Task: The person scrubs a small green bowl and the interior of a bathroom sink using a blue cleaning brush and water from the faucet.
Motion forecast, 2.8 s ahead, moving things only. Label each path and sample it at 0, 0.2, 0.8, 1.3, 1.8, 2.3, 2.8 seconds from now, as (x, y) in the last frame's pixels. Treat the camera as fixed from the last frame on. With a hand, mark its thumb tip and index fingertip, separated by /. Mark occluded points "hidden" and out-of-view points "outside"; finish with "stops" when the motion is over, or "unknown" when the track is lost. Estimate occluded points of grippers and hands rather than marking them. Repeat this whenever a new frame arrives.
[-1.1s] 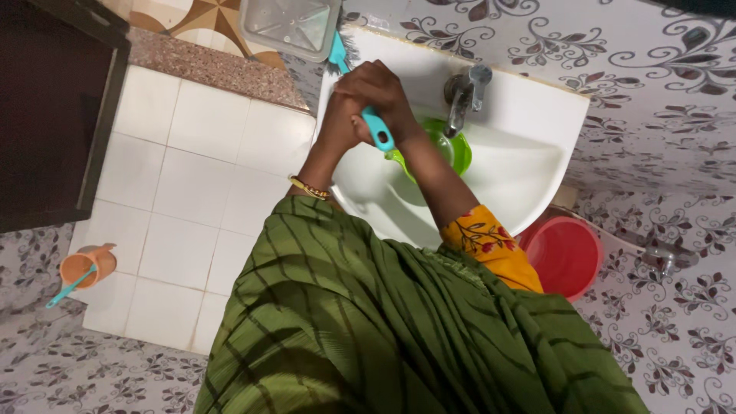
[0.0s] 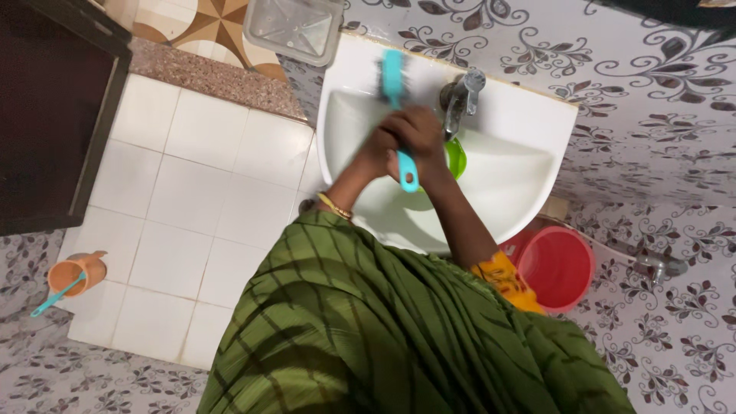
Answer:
turquoise blue cleaning brush: (399, 118) (428, 145) (409, 147) (365, 110) (412, 133) (376, 103) (430, 146)
left hand: (412, 153)/(414, 138) (428, 185)/(427, 176) (417, 190)/(422, 175) (378, 156)/(382, 138) (413, 176)/(419, 164) (388, 147)/(392, 131) (428, 193)/(429, 181)
right hand: (383, 151)/(386, 124) (408, 175)/(415, 148) (398, 184)/(400, 152) (358, 151)/(354, 115) (404, 162)/(407, 130) (371, 145)/(368, 110) (418, 173)/(425, 143)

